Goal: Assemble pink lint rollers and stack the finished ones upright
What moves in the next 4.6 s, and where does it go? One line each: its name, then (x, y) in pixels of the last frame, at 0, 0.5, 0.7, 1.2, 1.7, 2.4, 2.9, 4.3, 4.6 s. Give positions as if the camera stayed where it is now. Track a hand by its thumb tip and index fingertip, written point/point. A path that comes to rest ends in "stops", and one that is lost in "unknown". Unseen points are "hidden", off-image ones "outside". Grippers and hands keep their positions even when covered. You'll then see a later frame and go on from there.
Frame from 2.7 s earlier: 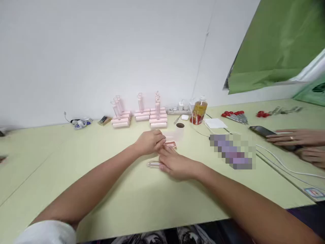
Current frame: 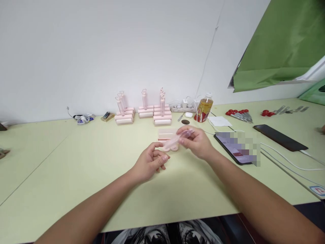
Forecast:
clear handle tube: (175, 141) (185, 134) stops
pink lint roller frame: (124, 118) (124, 118) (124, 118) (124, 118) (124, 118) (125, 116) (157, 138) (132, 133) (155, 156)
white adhesive roll: (124, 121) (124, 121) (124, 121) (124, 121) (124, 121) (124, 121) (160, 145) (140, 131) (157, 146)
clear handle tube: (121, 108) (121, 108) (121, 108) (121, 108) (121, 108) (120, 107) (139, 125) (115, 133) (139, 169)
pink heart-shaped handle cap: (118, 99) (118, 99) (118, 99) (118, 99) (118, 99) (117, 104) (116, 110) (92, 133) (122, 186)
left hand: (167, 156)/(164, 149) (163, 162)/(162, 163) (162, 162)/(162, 164) (147, 132)/(147, 131) (144, 105)/(140, 101) (119, 106)/(118, 104) (126, 107)/(121, 112) (132, 136)/(135, 133) (141, 139)/(145, 137)
right hand: (176, 139)/(178, 135) (181, 134)/(187, 136) (182, 132)/(187, 131) (182, 131)/(186, 134) (168, 147)/(172, 151) (165, 153)/(167, 156) (161, 153)/(157, 144) (141, 134)/(139, 130) (158, 147)/(157, 151)

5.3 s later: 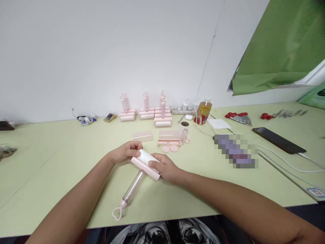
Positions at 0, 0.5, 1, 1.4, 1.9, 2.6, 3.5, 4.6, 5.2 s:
white adhesive roll: (149, 159) (148, 161) (146, 162) (152, 151) (155, 153) (155, 156) (165, 139) (156, 153) (156, 153)
clear handle tube: (134, 186) (133, 189) (132, 193) (130, 180) (134, 178) stops
pink heart-shaped handle cap: (119, 212) (119, 213) (120, 219) (114, 198) (118, 193) stops
pink round end cap: hidden hidden hidden hidden hidden (141, 155) (150, 148) hidden hidden
left hand: (142, 154)/(139, 151) (140, 157)/(137, 153) (136, 160)/(132, 154) (143, 153)/(140, 151) (143, 154)/(146, 148) (141, 158)/(147, 151) (152, 149)/(152, 141) (147, 156)/(146, 146) (145, 151)/(141, 145)
right hand: (148, 162)/(147, 163) (147, 165)/(146, 165) (146, 166)/(143, 166) (150, 157)/(148, 148) (156, 159)/(151, 149) (156, 161)/(152, 151) (162, 140)/(162, 139) (157, 161)/(152, 152) (156, 160)/(152, 151)

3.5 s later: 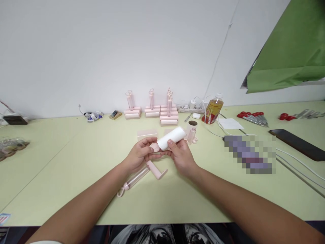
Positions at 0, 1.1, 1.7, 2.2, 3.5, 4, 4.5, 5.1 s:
pink lint roller frame: (154, 169) (154, 169) (154, 169) (154, 169) (154, 169) (162, 159) stops
white adhesive roll: (172, 138) (160, 153) (160, 153) (154, 181) (164, 165) (139, 142) (128, 133) (128, 132)
clear handle tube: (138, 177) (138, 177) (138, 177) (138, 177) (138, 177) (150, 169) stops
pink heart-shaped handle cap: (122, 191) (122, 191) (122, 191) (122, 191) (122, 191) (136, 181) stops
pink round end cap: (155, 146) hidden hidden hidden (147, 152) stops
pink round end cap: hidden (149, 147) (146, 147) (142, 148) (139, 151) stops
left hand: (156, 148)/(157, 140) (152, 155)/(150, 144) (149, 150)/(146, 144) (147, 151)/(147, 147) (136, 153)/(139, 151) (132, 136)/(129, 123) (134, 130)/(130, 121) (141, 139)/(145, 133)
right hand: (167, 139)/(168, 138) (161, 160)/(157, 151) (160, 160)/(156, 150) (162, 188)/(149, 179) (167, 175)/(160, 166) (162, 170)/(157, 147) (162, 170)/(156, 157) (162, 170)/(157, 160)

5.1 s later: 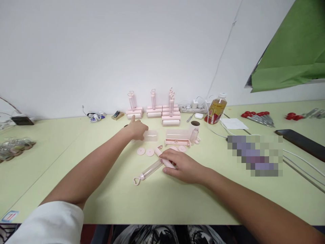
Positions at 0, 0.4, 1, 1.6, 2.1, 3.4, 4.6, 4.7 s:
pink lint roller frame: (165, 159) (165, 159) (169, 160) (172, 164) (171, 167) (170, 153) (144, 147) (144, 147)
clear handle tube: (152, 169) (152, 169) (154, 156) (155, 158) (154, 160) (116, 133) (139, 146) (147, 149)
left hand: (143, 139)/(147, 133) (150, 142)/(147, 142) (157, 159)/(157, 154) (158, 162)/(161, 157) (159, 163)/(163, 158) (129, 133)/(124, 137) (142, 150)/(137, 151) (149, 156)/(144, 156)
right hand: (165, 170)/(159, 160) (167, 166)/(158, 158) (167, 157)/(161, 155) (169, 161)/(162, 163) (169, 164)/(163, 169) (168, 145)/(163, 141) (149, 152)/(149, 148) (147, 155)/(150, 147)

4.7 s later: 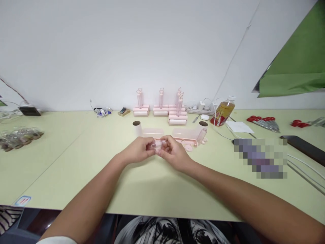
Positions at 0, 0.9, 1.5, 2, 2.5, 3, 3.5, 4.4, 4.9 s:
clear handle tube: (155, 145) (191, 144) (168, 151) (168, 151) (151, 120) (143, 133) (145, 134) (151, 135) (151, 135)
pink heart-shaped handle cap: hidden (154, 139) (134, 145) (142, 147) stops
left hand: (156, 151)/(152, 152) (157, 141)/(151, 147) (135, 149)/(133, 148) (140, 141)/(136, 138) (127, 123)/(125, 124) (139, 133)/(130, 135) (137, 131)/(129, 131) (140, 123)/(136, 118) (142, 126)/(136, 118)
right hand: (156, 151)/(158, 143) (172, 150)/(171, 146) (163, 161)/(166, 161) (163, 161)/(163, 160) (162, 160)/(160, 143) (161, 166)/(156, 158) (160, 167)/(156, 161) stops

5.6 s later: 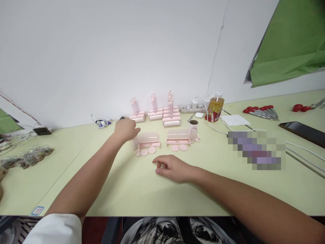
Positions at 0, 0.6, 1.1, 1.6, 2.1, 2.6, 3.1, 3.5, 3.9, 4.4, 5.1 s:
white adhesive roll: (135, 137) (175, 139) (173, 142) (168, 150) (169, 152) (171, 147) (172, 146) (172, 152) (171, 145) (172, 141) (173, 140)
pink round end cap: (152, 150) hidden hidden (156, 148) (160, 147) (163, 143) (168, 138) (171, 138) hidden hidden hidden
pink round end cap: (144, 152) hidden hidden hidden hidden hidden hidden hidden hidden (156, 139) (161, 137)
left hand: (139, 131)/(135, 132) (156, 131)/(155, 135) (153, 150)/(151, 154) (157, 150)/(153, 150) (160, 149)/(159, 146) (158, 153)/(162, 141) (146, 155)/(145, 157) (150, 158)/(148, 162) (148, 162)/(149, 162) (157, 142)/(154, 137) (153, 144)/(142, 128)
right hand: (156, 171)/(152, 164) (168, 146)/(168, 130) (166, 148)/(168, 144) (164, 156)/(165, 152) (163, 158)/(166, 154) (165, 152)/(165, 146) (167, 148)/(169, 131) (168, 148)/(169, 138) (174, 138)/(178, 134) (178, 137)/(181, 137) (180, 137)/(180, 136)

